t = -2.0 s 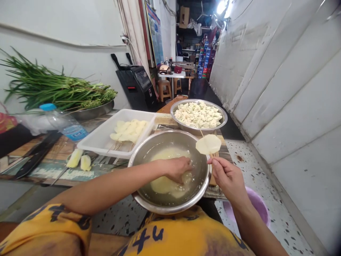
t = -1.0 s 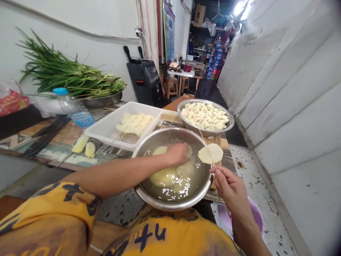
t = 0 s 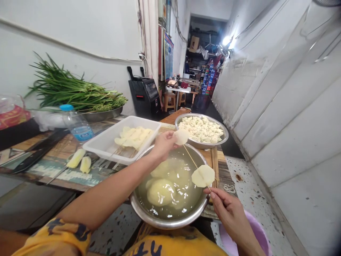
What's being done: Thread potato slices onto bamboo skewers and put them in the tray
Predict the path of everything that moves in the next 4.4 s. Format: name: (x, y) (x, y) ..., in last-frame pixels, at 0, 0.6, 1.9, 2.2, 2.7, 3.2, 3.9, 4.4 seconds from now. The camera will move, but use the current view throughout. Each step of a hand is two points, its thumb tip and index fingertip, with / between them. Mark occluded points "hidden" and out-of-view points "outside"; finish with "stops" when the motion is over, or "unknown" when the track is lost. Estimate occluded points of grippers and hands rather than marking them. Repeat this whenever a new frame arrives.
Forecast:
bamboo skewer: (202, 177) (203, 175) (198, 173) (202, 173) (202, 173) (203, 172) (209, 171) hidden
round potato slice: (203, 176) (203, 175) (199, 176) (204, 173) (204, 173) (204, 174) (207, 167) hidden
round potato slice: (181, 137) (182, 136) (181, 137) (181, 138) (184, 138) (187, 139) (201, 152) hidden
left hand: (181, 137)/(178, 135) (182, 138)/(180, 136) (180, 137)/(178, 137) (179, 138)/(177, 137) (180, 140)/(179, 139) (186, 137)/(182, 139) (195, 146)/(194, 150) (187, 170)/(184, 165)
right hand: (211, 194)/(203, 193) (211, 192)/(204, 193) (209, 196)/(204, 187) (212, 189)/(205, 190) (212, 189)/(206, 190) (212, 189)/(207, 194) (215, 185)/(208, 186) unknown

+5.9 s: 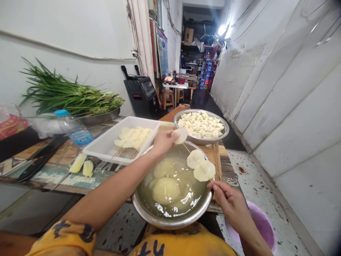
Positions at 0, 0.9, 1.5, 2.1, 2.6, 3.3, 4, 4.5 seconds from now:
round potato slice: (180, 136) (180, 135) (181, 135) (182, 135) (182, 134) (184, 135) (184, 136) (189, 139)
right hand: (212, 186)/(206, 187) (213, 188)/(207, 189) (212, 184)/(206, 187) (212, 186)/(205, 183) (217, 181)/(209, 184) (216, 183)/(207, 184) (216, 184)/(210, 191) (213, 185)/(207, 185)

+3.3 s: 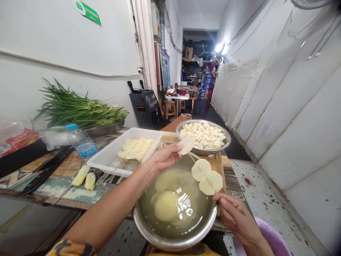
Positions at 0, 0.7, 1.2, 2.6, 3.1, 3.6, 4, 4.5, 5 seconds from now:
bamboo skewer: (208, 181) (209, 181) (208, 181) (210, 182) (211, 182) (210, 178) (205, 171) (167, 146) (129, 152)
round potato slice: (211, 183) (209, 183) (209, 182) (208, 181) (210, 181) (210, 178) (204, 171) (164, 145) (128, 152)
round potato slice: (201, 170) (200, 169) (200, 168) (200, 166) (202, 166) (201, 163) (196, 158) (154, 142) (120, 150)
round potato slice: (186, 146) (186, 147) (191, 150) (196, 153) (195, 150) (194, 148) (188, 145) (145, 141) (112, 147)
left hand: (182, 147)/(182, 145) (185, 149)/(187, 147) (188, 150)/(190, 150) (194, 152)/(194, 154) (193, 149)/(193, 151) (195, 154)/(197, 150) (191, 152)/(191, 147) (191, 200)/(188, 192) (189, 197)/(188, 193)
right hand: (220, 198)/(211, 199) (220, 198)/(214, 206) (217, 200)/(210, 199) (219, 199)/(211, 201) (217, 201)/(211, 203) (220, 193)/(214, 198) (220, 194)/(216, 191) (178, 150)/(180, 156) (138, 152)/(145, 159)

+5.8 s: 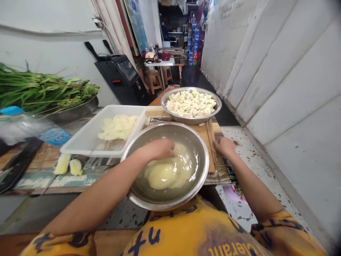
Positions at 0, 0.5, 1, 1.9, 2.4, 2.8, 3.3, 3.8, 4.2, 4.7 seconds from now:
large oval potato slice: hidden hidden (166, 146) (163, 157) (172, 166) (173, 163) (168, 147) (163, 144) stops
bamboo skewer: hidden hidden (225, 126) (217, 149) (202, 140) (197, 140) (180, 158) (169, 155) (167, 152) (165, 153)
left hand: (177, 155)/(173, 154) (161, 160)/(162, 150) (167, 142)/(163, 143) (158, 151)/(153, 157) (168, 162)/(161, 169) (169, 160)/(164, 166) (162, 144)/(158, 148) (157, 140)/(152, 143) stops
right hand: (215, 142)/(216, 139) (217, 139)/(217, 138) (226, 139)/(227, 142) (211, 172)/(212, 173) (208, 161)/(207, 160) (206, 156)/(205, 157) (198, 179)/(198, 183) (220, 136)/(217, 137) (212, 138)/(213, 135) unknown

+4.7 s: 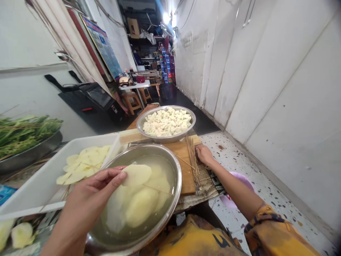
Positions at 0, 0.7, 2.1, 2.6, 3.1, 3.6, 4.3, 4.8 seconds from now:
large oval potato slice: (136, 175) (143, 150) (128, 148) (129, 145) (132, 144) stops
bamboo skewer: (140, 184) (153, 160) (148, 164) (149, 163) (151, 162) (154, 164) (152, 160) (154, 162)
bamboo skewer: hidden (158, 162) (151, 166) (151, 165) (154, 164) (181, 187) (154, 162) (180, 183)
left hand: (127, 173)/(125, 174) (133, 146)/(137, 149) (128, 145)/(125, 147) (128, 145)/(124, 146) (130, 146)/(126, 147) (131, 146)/(128, 148) (132, 144)/(132, 145) (130, 143)/(129, 146)

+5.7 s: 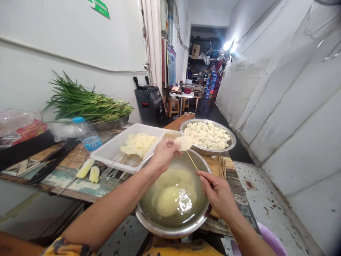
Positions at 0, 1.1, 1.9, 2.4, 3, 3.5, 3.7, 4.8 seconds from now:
large oval potato slice: (183, 144) (185, 145) (187, 145) (189, 146) (189, 147) (190, 147) (190, 148) (187, 147)
bamboo skewer: (195, 166) (196, 166) (196, 165) (198, 165) (198, 167) (199, 167) (199, 167) (201, 173)
bamboo skewer: (197, 169) (198, 169) (198, 168) (199, 168) (200, 170) (202, 171) (201, 171) (203, 175)
left hand: (183, 142)/(176, 144) (182, 147)/(184, 145) (184, 147)/(187, 146) (189, 148)/(188, 149) (190, 150)/(188, 151) (189, 147)/(187, 150) (190, 147)/(187, 150) (185, 144)/(182, 148)
right hand: (200, 178)/(194, 174) (201, 175)/(195, 173) (201, 173)/(196, 174) (200, 176)/(195, 172) (200, 172)/(195, 172) (202, 171)/(198, 176) (202, 171)/(197, 175) (208, 187)/(202, 189)

